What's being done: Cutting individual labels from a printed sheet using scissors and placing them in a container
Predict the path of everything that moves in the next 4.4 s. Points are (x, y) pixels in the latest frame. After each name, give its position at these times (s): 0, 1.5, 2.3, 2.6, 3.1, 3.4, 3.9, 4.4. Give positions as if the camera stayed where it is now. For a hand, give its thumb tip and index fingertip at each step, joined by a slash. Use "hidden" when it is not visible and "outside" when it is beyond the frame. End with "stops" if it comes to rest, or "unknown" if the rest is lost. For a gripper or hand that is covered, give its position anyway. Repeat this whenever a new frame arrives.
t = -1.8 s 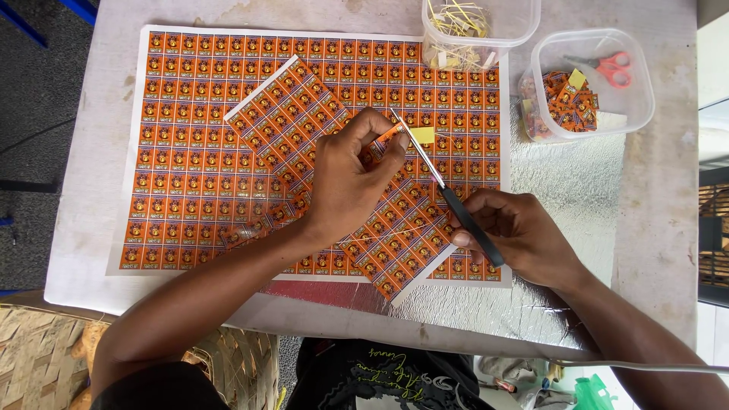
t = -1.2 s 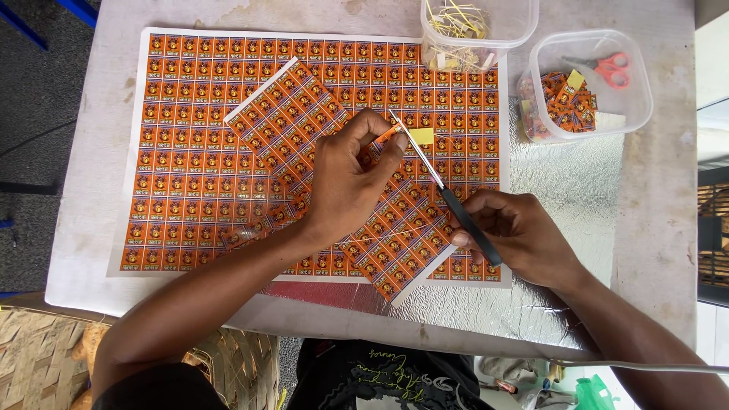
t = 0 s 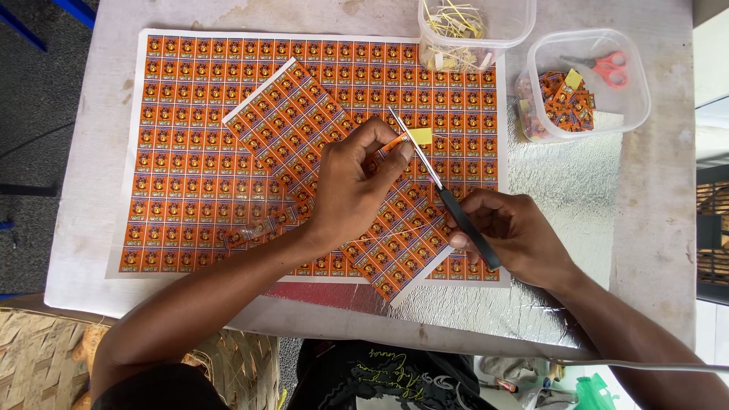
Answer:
black-handled scissors: (443, 191) (461, 185) (454, 188) (452, 188) (471, 167) (459, 185) (452, 190) (451, 190)
narrow strip of orange labels: (393, 143) (399, 126) (411, 132) (412, 132) (393, 110) (399, 116) (407, 127) (409, 130)
left hand: (405, 145)/(402, 158) (402, 141)/(386, 156) (402, 147)/(399, 157) (403, 146)/(398, 157) (388, 131)/(375, 144) (395, 134)/(382, 152) (398, 143)/(393, 154) (401, 147)/(397, 158)
right hand: (451, 239)/(451, 232) (470, 237)/(472, 218) (464, 235)/(464, 221) (463, 236)/(464, 222) (477, 218)/(474, 204) (470, 238)/(472, 219) (463, 240)/(464, 229) (461, 241)/(462, 230)

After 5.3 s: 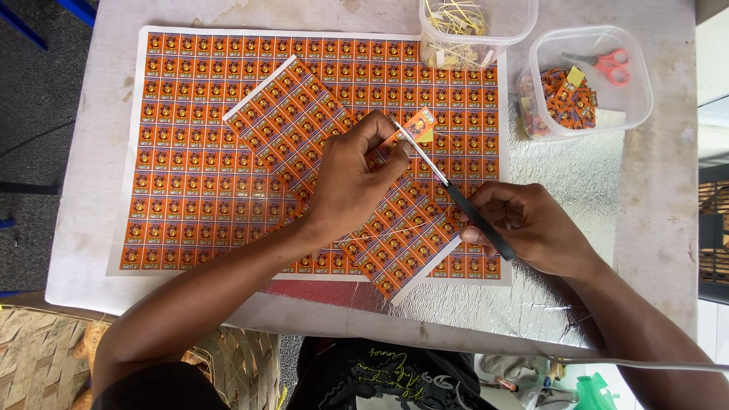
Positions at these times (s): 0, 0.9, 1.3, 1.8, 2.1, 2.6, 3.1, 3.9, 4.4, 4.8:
narrow strip of orange labels: (410, 128) (408, 126) (411, 125) (411, 124) (410, 125) (420, 133) (418, 132) (393, 130) (393, 136) (393, 139)
right hand: (461, 237)/(461, 226) (465, 237)/(463, 226) (464, 237)/(463, 225) (467, 237)/(465, 225) (466, 236)/(465, 226) (460, 236)/(461, 225) (461, 238)/(461, 227) (469, 225)/(470, 213) (466, 230)/(468, 218) (463, 232)/(465, 220)

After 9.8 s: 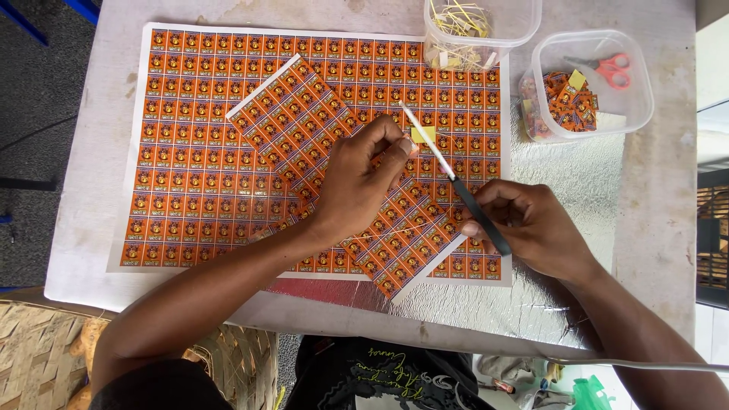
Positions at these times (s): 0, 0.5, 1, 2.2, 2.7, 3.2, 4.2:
black-handled scissors: (457, 182) (470, 174) (471, 171) (458, 188) stops
narrow strip of orange labels: (403, 139) (391, 119) (401, 116) (420, 135) stops
left hand: (405, 143)/(406, 163) (391, 126)/(398, 134) (395, 130)/(397, 145) (420, 150)/(411, 167) (417, 150)/(405, 168) (417, 149)/(401, 167) (408, 148)/(407, 166)
right hand: (465, 230)/(464, 222) (476, 223)/(478, 203) (473, 223)/(482, 206) (468, 237)/(470, 223) (467, 238)/(471, 222) (466, 237)/(472, 225) (466, 233)/(465, 223)

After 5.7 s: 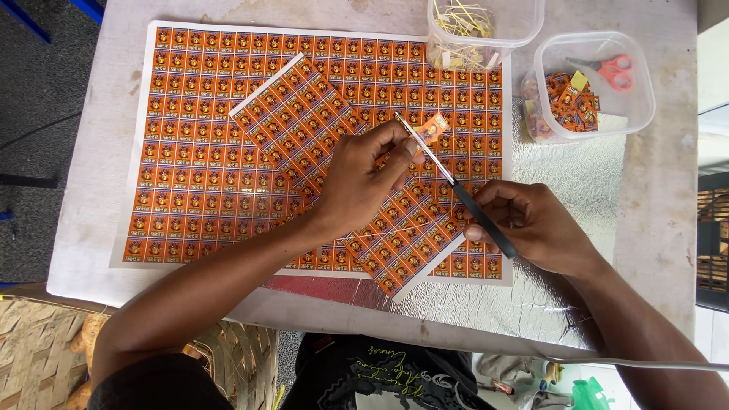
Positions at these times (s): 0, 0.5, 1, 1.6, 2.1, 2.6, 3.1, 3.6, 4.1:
narrow strip of orange labels: (426, 132) (434, 136) (430, 135) (399, 129) (399, 137) stops
left hand: (411, 144)/(416, 163) (417, 151)/(419, 171) (418, 150)/(419, 173) (406, 134)/(396, 153) (409, 142)/(404, 155) (409, 143)/(406, 158) stops
right hand: (466, 236)/(466, 224) (462, 235)/(462, 223) (462, 234)/(463, 225) (473, 229)/(482, 216) (467, 231)/(468, 219) stops

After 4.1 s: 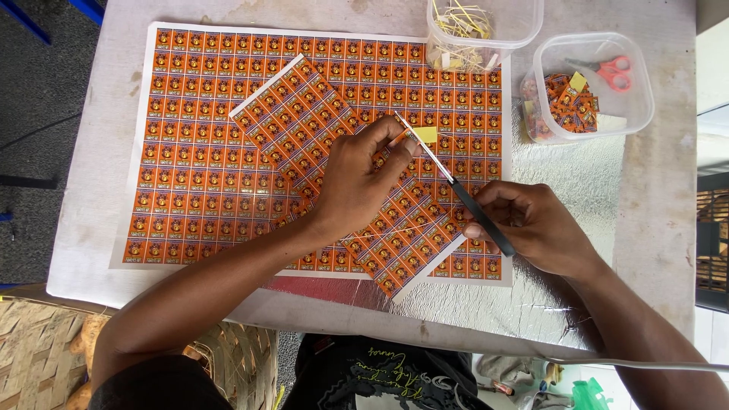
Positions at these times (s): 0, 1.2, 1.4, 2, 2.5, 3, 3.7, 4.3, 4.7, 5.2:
narrow strip of orange labels: (400, 137) (411, 141) (414, 141) (422, 128) stops
right hand: (467, 234)/(466, 224) (464, 235)/(465, 228) (466, 231)/(467, 225) (471, 228)/(473, 215) (472, 217)/(474, 208) (467, 233)/(467, 220) (463, 237)/(466, 224) stops

